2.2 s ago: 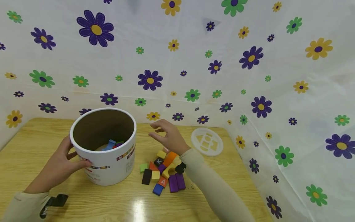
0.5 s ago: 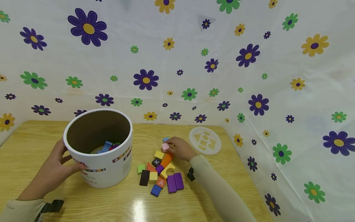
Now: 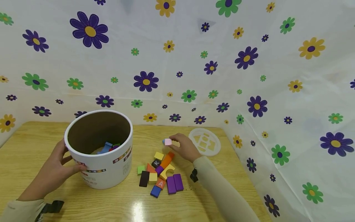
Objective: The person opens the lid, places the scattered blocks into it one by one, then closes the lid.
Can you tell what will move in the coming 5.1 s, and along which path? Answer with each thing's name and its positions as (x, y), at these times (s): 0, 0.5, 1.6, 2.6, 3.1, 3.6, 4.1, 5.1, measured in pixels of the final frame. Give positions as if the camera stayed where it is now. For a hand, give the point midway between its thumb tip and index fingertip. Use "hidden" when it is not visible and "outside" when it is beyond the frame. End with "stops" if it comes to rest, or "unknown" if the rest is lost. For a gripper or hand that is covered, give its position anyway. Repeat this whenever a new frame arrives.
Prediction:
pink cube block: (168, 142) (170, 137) (157, 130) (128, 128) (125, 131) (123, 132) hidden hidden
right hand: (170, 142) (172, 137) (161, 130) (134, 129) (131, 131) (129, 132) (136, 132) (172, 162)

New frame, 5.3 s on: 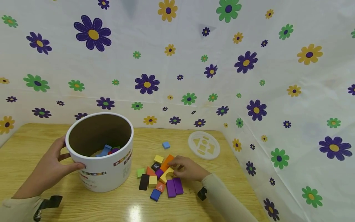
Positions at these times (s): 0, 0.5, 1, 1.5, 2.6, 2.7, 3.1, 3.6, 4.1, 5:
yellow arch block: (166, 175) (167, 174) (170, 166) (176, 149) (176, 140) (176, 140) (173, 137) (168, 133) (164, 129) (145, 122)
right hand: (171, 167) (173, 169) (176, 164) (181, 151) (182, 144) (182, 143) (179, 140) (175, 136) (171, 133) (154, 126)

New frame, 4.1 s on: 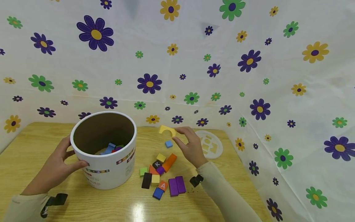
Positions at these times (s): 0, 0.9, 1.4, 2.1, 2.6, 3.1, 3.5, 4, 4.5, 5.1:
yellow arch block: (168, 129) (148, 123) (130, 126) (116, 131) hidden hidden hidden hidden hidden hidden
right hand: (174, 133) (157, 127) (142, 130) (129, 132) (127, 134) (127, 133) (136, 131) (162, 140) (172, 153) (175, 157)

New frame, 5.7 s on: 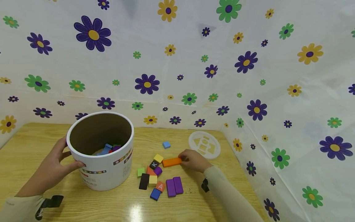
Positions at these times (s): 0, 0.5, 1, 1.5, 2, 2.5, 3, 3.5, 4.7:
long orange block: (172, 162) (174, 159) (174, 158) (174, 158) (175, 155) (173, 143) (163, 135) (148, 130) (131, 128)
right hand: (180, 159) (182, 159) (182, 159) (182, 159) (183, 154) (182, 144) (173, 137) (160, 132) (145, 129)

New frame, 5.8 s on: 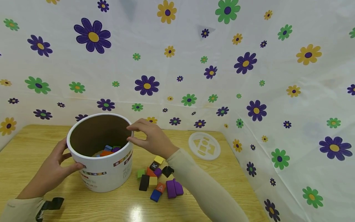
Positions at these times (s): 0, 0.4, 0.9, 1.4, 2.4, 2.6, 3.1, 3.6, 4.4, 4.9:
yellow square block: (159, 160) (159, 160) (159, 160) (159, 160) (159, 159) (159, 159) (161, 159) (166, 154) (167, 140) (162, 133)
right hand: (131, 134) (158, 139) (175, 149) (166, 158) (164, 157) (163, 157) (165, 159) (170, 154) (171, 141) (166, 134)

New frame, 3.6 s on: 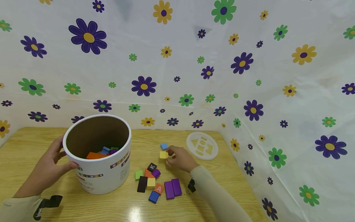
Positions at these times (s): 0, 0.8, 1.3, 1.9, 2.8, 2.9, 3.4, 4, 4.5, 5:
yellow square block: (164, 155) (165, 141) (159, 134) (150, 130) (114, 132) (113, 133) hidden hidden hidden hidden
right hand: (168, 154) (169, 141) (164, 135) (155, 130) (123, 132) (122, 133) (125, 134) (163, 139) (168, 144) (165, 146)

